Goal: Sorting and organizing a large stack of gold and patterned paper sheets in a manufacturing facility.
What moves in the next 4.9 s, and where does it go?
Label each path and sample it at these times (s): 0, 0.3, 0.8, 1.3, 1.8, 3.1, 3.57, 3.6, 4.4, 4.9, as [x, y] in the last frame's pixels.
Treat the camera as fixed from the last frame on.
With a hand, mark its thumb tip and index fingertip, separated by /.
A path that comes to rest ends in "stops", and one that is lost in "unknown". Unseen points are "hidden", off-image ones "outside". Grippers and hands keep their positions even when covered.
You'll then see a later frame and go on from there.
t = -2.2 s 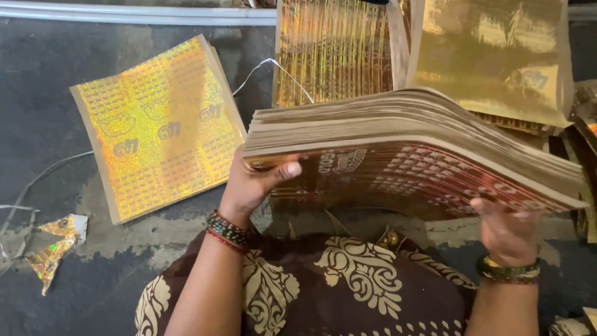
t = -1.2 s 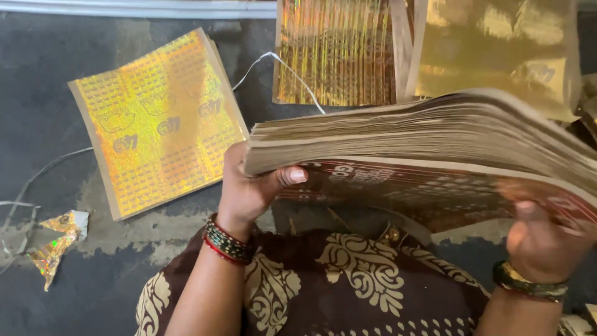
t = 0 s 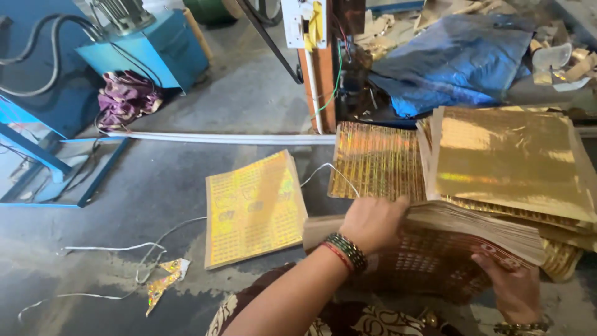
thick stack of striped gold holographic sheets: [424, 250] [421, 252] [410, 257] [348, 233] [342, 247] [412, 215] [422, 221] [423, 222] [423, 224] [427, 217]
left hand: [395, 226]/[397, 209] [394, 231]/[404, 214] [369, 251]/[377, 229] [266, 262]/[266, 236] [260, 280]/[249, 257] [338, 237]/[333, 193] [346, 235]/[341, 215] [345, 234]/[340, 216] [346, 230]/[342, 220] [343, 238]/[337, 219]
right hand: [479, 258]/[481, 245] [473, 262]/[476, 254] [465, 257]/[475, 241] unknown

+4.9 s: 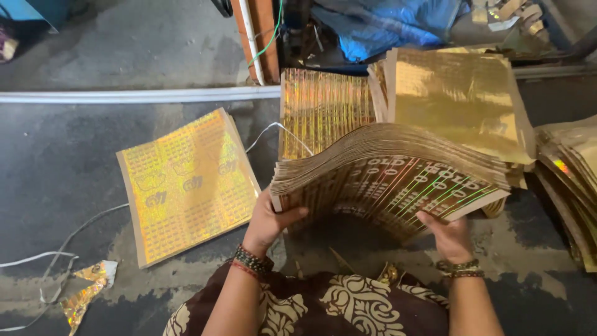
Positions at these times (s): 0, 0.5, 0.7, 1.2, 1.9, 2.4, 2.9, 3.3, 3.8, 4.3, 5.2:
thick stack of striped gold holographic sheets: [387, 177] [376, 183] [377, 179] [334, 201] [370, 201] [392, 200] [397, 192] [392, 202] [387, 203] stops
left hand: [305, 214]/[295, 193] [351, 170]/[345, 143] [350, 160]/[352, 143] [256, 208]/[257, 189] [292, 215]/[273, 178] [283, 214]/[277, 190] [287, 209]/[284, 195] [300, 217]/[297, 204] [295, 218]/[293, 204] [292, 214]/[291, 199] [298, 219]/[293, 189]
right hand: [422, 214]/[427, 201] [408, 205]/[409, 198] [407, 199]/[407, 194] [400, 196]/[384, 193] [430, 222]/[429, 217] [467, 227]/[474, 220] [465, 224]/[459, 225] [445, 225]/[451, 216] [436, 226]/[438, 217] [434, 224]/[434, 217] [429, 215]/[428, 209]

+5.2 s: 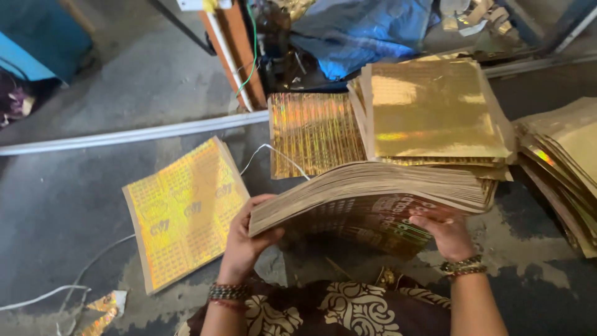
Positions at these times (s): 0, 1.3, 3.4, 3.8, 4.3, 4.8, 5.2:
thick stack of striped gold holographic sheets: [368, 207] [355, 221] [337, 193] [385, 188] [364, 179] [346, 193] [329, 200]
left hand: [283, 230]/[277, 202] [273, 225]/[279, 195] [276, 203]/[270, 191] [278, 209]/[271, 189] [294, 180]/[282, 146] [320, 176]/[321, 147] [267, 190]/[259, 173]
right hand: [416, 218]/[415, 212] [437, 179]/[513, 143] unknown

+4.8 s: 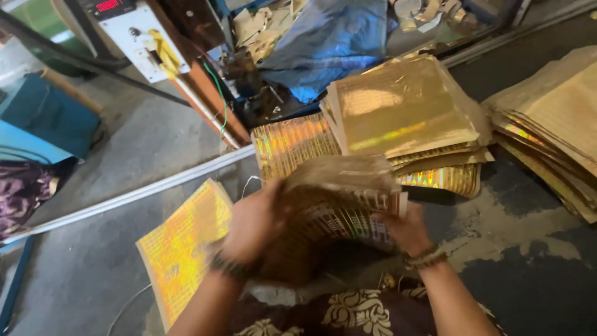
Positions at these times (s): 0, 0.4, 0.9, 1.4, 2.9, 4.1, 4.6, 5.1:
thick stack of striped gold holographic sheets: [317, 219] [305, 227] [348, 208] [353, 208] [344, 214] [355, 215] stops
left hand: [283, 210]/[279, 181] [237, 230]/[229, 214] [265, 252]/[249, 229] [259, 252]/[248, 229] [261, 246]/[258, 239] [266, 252]/[260, 242] [270, 256]/[263, 244] [264, 257]/[254, 226]
right hand: [378, 210]/[381, 196] [367, 215]/[358, 211] [408, 222]/[406, 213] [434, 219]/[433, 218] [403, 228]/[404, 222] [433, 226]/[424, 223] [424, 228]/[425, 222] [426, 226]/[416, 223]

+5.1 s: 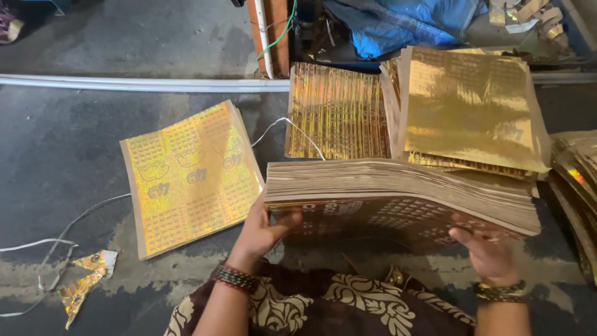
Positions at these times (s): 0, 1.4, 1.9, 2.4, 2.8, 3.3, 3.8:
thick stack of striped gold holographic sheets: [396, 205] [384, 203] [347, 205] [355, 239] [406, 167] [384, 190] [389, 185]
left hand: [298, 222]/[292, 185] [359, 188]/[351, 165] [272, 200]/[266, 179] [314, 226]/[299, 209] [306, 222]/[293, 191] [307, 216]/[299, 194] [300, 224]/[298, 208]
right hand: [460, 232]/[454, 226] [422, 212]/[427, 199] [442, 213]/[427, 205] [390, 227]/[383, 221] [442, 229]/[451, 203] [436, 220]/[438, 214] [417, 224]/[421, 217]

